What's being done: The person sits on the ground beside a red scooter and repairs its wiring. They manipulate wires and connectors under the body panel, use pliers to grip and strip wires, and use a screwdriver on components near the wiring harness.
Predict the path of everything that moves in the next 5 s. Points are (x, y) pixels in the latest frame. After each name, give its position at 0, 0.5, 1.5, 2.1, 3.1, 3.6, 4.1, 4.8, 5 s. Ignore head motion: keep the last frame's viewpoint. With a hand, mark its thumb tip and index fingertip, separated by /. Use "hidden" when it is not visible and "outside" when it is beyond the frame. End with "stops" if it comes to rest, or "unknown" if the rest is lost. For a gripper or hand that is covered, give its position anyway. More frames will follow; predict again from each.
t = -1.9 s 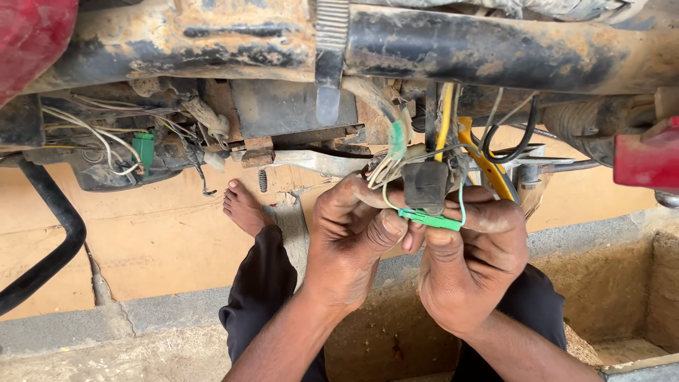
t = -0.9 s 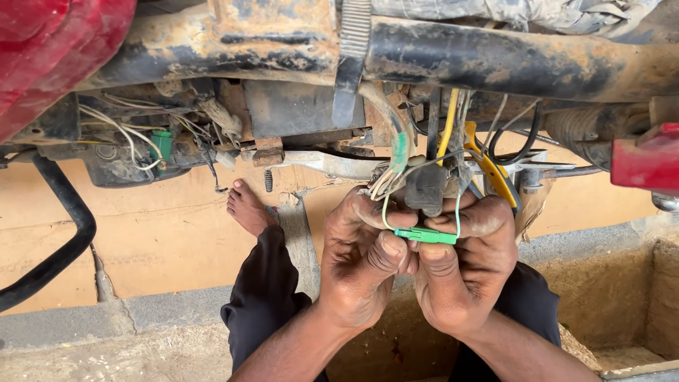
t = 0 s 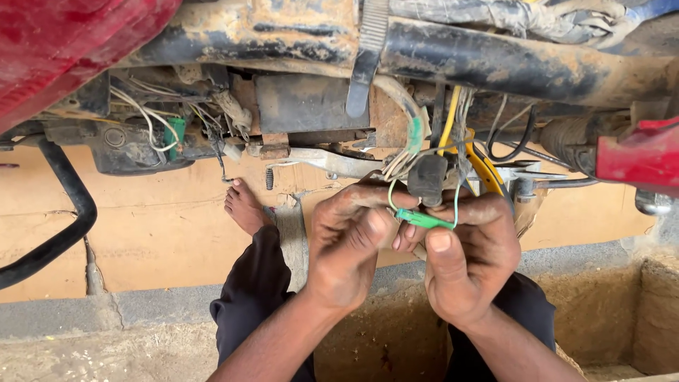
green wire connector: (424, 220) (441, 189) (481, 114) (463, 127) (465, 130) (478, 148) (480, 191) (511, 170) (507, 156)
pale wire bundle with green tape: (411, 149) (411, 149) (411, 149) (411, 149) (411, 149) (411, 149) (411, 149) (444, 99) (432, 91)
left hand: (384, 222)/(407, 211) (411, 206)/(412, 185) (418, 120)/(444, 94) (420, 146)/(443, 128) (423, 135)/(440, 106) (446, 144)/(464, 126) (415, 201)/(396, 212) (482, 160)/(434, 118) (478, 141)/(434, 117)
right hand: (442, 238)/(443, 221) (453, 200)/(479, 197) (498, 120)/(519, 95) (484, 138)/(502, 122) (477, 151)/(494, 133) (490, 165)/(505, 148) (462, 240)/(478, 248) (417, 222)/(486, 187) (388, 216)/(469, 155)

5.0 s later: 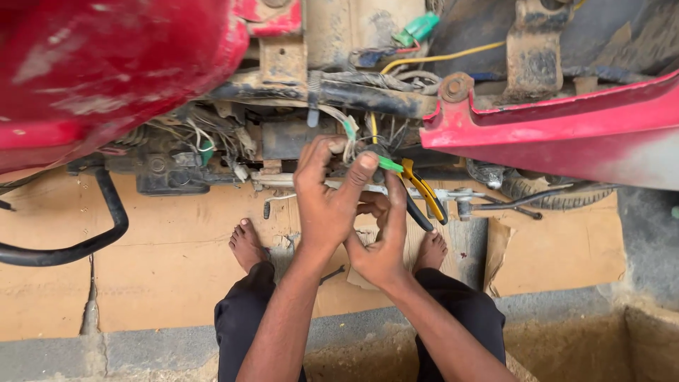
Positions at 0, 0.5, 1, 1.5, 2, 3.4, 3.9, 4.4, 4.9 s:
green wire connector: (388, 164) (384, 170) (380, 167) (381, 155) (373, 155) (385, 150) stops
left hand: (375, 158)/(357, 150) (350, 144)/(347, 148) (346, 150)/(356, 139) (351, 146)/(358, 141) (349, 148)/(346, 138) (356, 137)/(364, 155) (349, 138)/(361, 134) (367, 148)/(360, 139) (354, 137)/(347, 132)
right hand: (343, 222)/(386, 174) (362, 202)/(375, 180) (358, 201)/(400, 173) (371, 195)/(405, 155) (359, 200)/(372, 170) (358, 205)/(382, 165) (358, 207)/(378, 168) (357, 207)/(375, 172) (354, 206)/(362, 188)

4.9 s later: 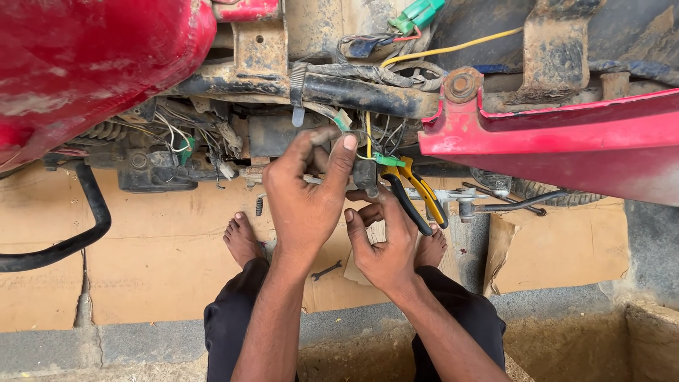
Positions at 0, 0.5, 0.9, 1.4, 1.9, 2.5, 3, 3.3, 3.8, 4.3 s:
green wire connector: (388, 160) (388, 160) (388, 160) (388, 160) (388, 160) (388, 160) (386, 166) (379, 165) (385, 157) (399, 135)
left hand: (351, 141)/(344, 135) (341, 157)/(345, 147) (342, 153)/(342, 141) (339, 149)/(327, 135) (354, 149)/(339, 133) (351, 144)/(338, 136) (350, 150)/(339, 137) (348, 153)/(341, 138) (353, 145)/(337, 137) (356, 130)/(337, 137)
right hand: (351, 212)/(360, 193) (349, 216)/(353, 197) (349, 216)/(350, 203) (348, 214)/(348, 205) (349, 213)/(351, 204) (360, 215)/(396, 198) (355, 209)/(398, 171) (349, 214)/(386, 168) (352, 209)/(402, 162) (374, 210)/(389, 185)

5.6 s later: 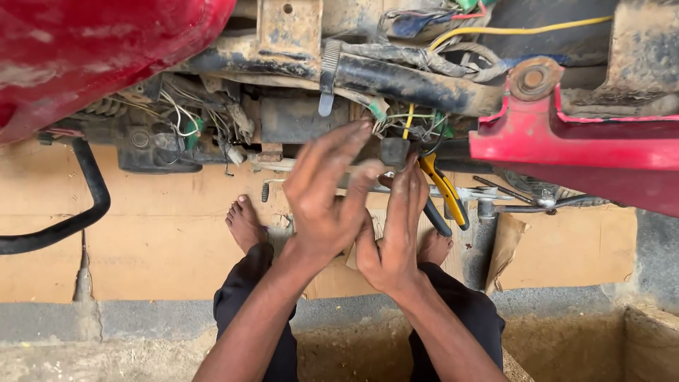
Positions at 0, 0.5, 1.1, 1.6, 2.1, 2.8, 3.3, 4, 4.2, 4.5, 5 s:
yellow and black pliers: (435, 180) (435, 180) (435, 180) (435, 180) (435, 180) (435, 174) (426, 167) (430, 188) (423, 222) (411, 221) (393, 218)
small black relay: (394, 152) (390, 139) (393, 119) (391, 122) (394, 118) (391, 123) (390, 125) (384, 129) stops
left hand: (377, 160)/(364, 132) (380, 152)/(371, 123) (380, 129)/(377, 126) (384, 128)/(375, 135) (385, 119)/(365, 135) (390, 128)/(373, 146) (389, 145)/(376, 140) (370, 188)/(369, 148) (375, 197)/(375, 183) (404, 226)/(395, 209) (394, 237)/(388, 206)
right hand: (366, 214)/(403, 164) (376, 203)/(398, 155) (372, 206)/(409, 146) (376, 201)/(400, 146) (401, 200)/(404, 185) (420, 211)/(444, 181) (413, 205)/(439, 173) (431, 202)/(433, 207) (438, 233)/(428, 230) (435, 247)/(428, 230) (432, 264)/(416, 233)

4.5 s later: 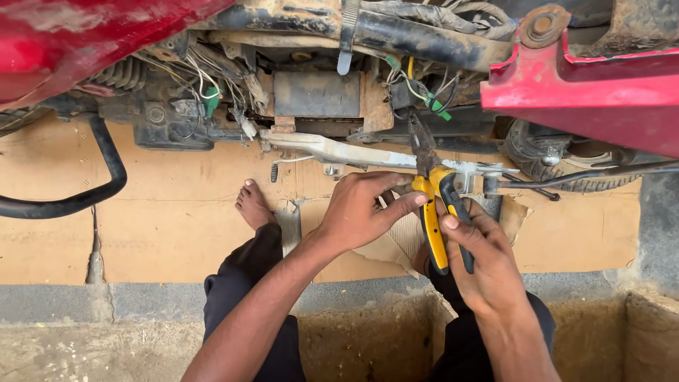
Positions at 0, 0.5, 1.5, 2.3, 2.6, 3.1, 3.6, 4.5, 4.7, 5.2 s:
yellow and black pliers: (433, 185) (416, 178) (417, 184) (439, 179) (448, 179) (443, 178) (437, 186) (425, 177) (430, 183) (429, 173)
left hand: (419, 200)/(410, 186) (411, 210)/(404, 182) (393, 197)/(391, 183) (362, 115)/(358, 107) (360, 116)/(358, 103) (357, 117)/(363, 99) (361, 117)/(368, 92) (355, 127)/(370, 106) (357, 126)/(372, 107) (400, 162)/(387, 163)
right hand: (450, 221)/(442, 207) (448, 236)/(432, 207) (412, 225)/(406, 201) (412, 218)/(414, 202) (418, 225)/(416, 209) (432, 220)/(450, 192) (422, 224)/(419, 207) (424, 221)/(402, 209) (420, 218)/(426, 202) (415, 213)/(431, 183)

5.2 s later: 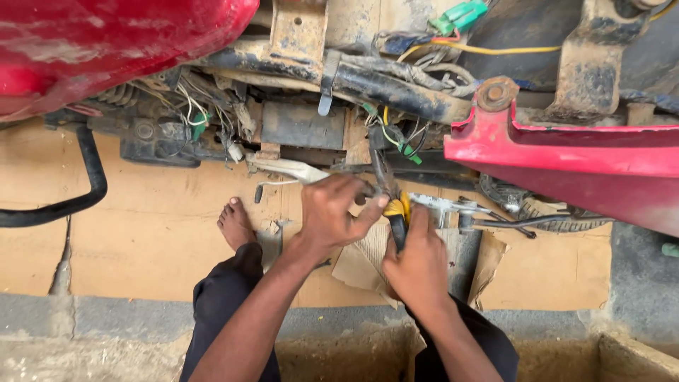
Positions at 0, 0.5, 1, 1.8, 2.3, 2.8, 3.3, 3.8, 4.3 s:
yellow and black pliers: (396, 205) (401, 202) (379, 204) (376, 198) (380, 190) (386, 186) (382, 184) (363, 188) (371, 186)
left hand: (375, 191)/(364, 191) (340, 144)/(335, 162) (319, 146)/(332, 159) (340, 157)/(335, 166) (342, 157)/(337, 166) (344, 158)/(336, 165) (341, 164)/(332, 173) stops
right hand: (389, 240)/(405, 212) (378, 239)/(384, 217) (359, 236)/(372, 219) (361, 232)/(383, 213) (375, 226)/(395, 196) (392, 228)/(411, 179) (389, 233)/(409, 176) (360, 235)/(385, 192) (373, 229)/(392, 198)

